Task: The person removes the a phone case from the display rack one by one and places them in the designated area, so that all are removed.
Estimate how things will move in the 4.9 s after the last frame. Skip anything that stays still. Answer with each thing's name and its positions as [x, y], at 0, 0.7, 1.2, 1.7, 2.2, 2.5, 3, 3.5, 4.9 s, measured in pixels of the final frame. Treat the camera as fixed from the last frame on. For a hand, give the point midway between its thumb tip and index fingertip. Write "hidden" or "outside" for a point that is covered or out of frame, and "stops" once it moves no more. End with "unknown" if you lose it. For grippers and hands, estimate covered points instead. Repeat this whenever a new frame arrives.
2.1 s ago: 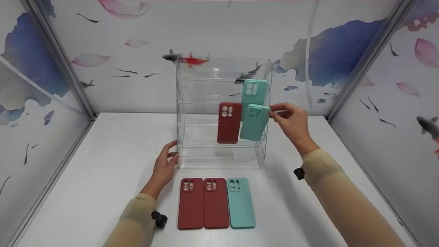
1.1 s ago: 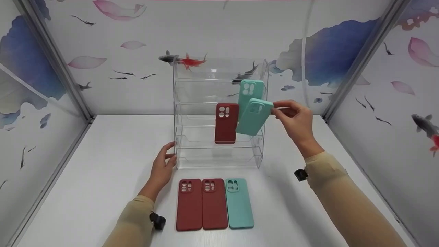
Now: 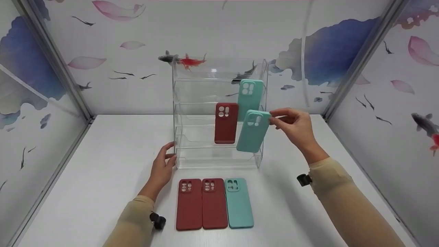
mint green phone case: [253, 131] [261, 157] [263, 171] [262, 186] [263, 196] [262, 200] stops
right hand: [274, 117] [274, 138] [275, 150] [273, 164] [270, 174] [269, 177] [268, 177] [268, 177] [260, 154]

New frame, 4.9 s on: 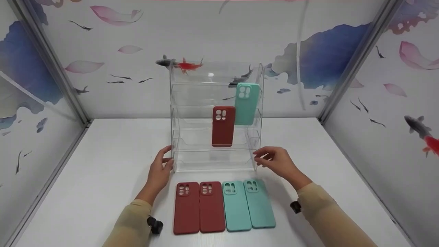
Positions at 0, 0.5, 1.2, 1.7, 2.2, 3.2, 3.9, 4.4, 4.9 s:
dark red phone case: [223, 126] [223, 126] [223, 126] [223, 126] [223, 126] [223, 127] [230, 124] [237, 124] [249, 133]
right hand: [257, 157] [255, 144] [253, 127] [246, 115] [241, 112] [238, 113] [246, 113] [257, 112] [267, 116]

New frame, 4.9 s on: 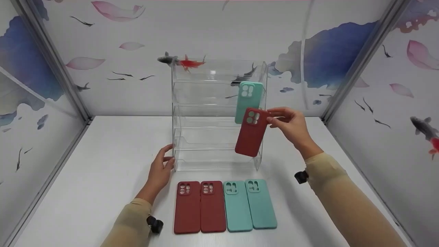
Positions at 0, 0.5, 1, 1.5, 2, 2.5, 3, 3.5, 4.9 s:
dark red phone case: [252, 132] [270, 156] [283, 174] [284, 191] [283, 199] stops
right hand: [270, 116] [282, 135] [293, 152] [291, 168] [288, 177] [287, 178] [287, 177] [282, 148] [263, 87]

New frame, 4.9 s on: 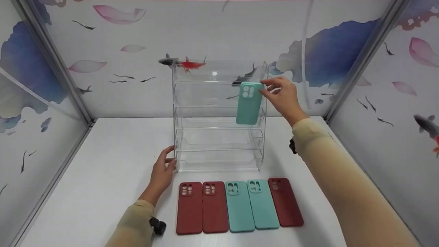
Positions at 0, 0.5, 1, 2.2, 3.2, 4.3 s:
mint green phone case: [250, 104] [251, 104] [250, 97] [275, 135] [299, 167] [308, 200]
right hand: [264, 88] [266, 89] [269, 85] [293, 118] [311, 146] [309, 178]

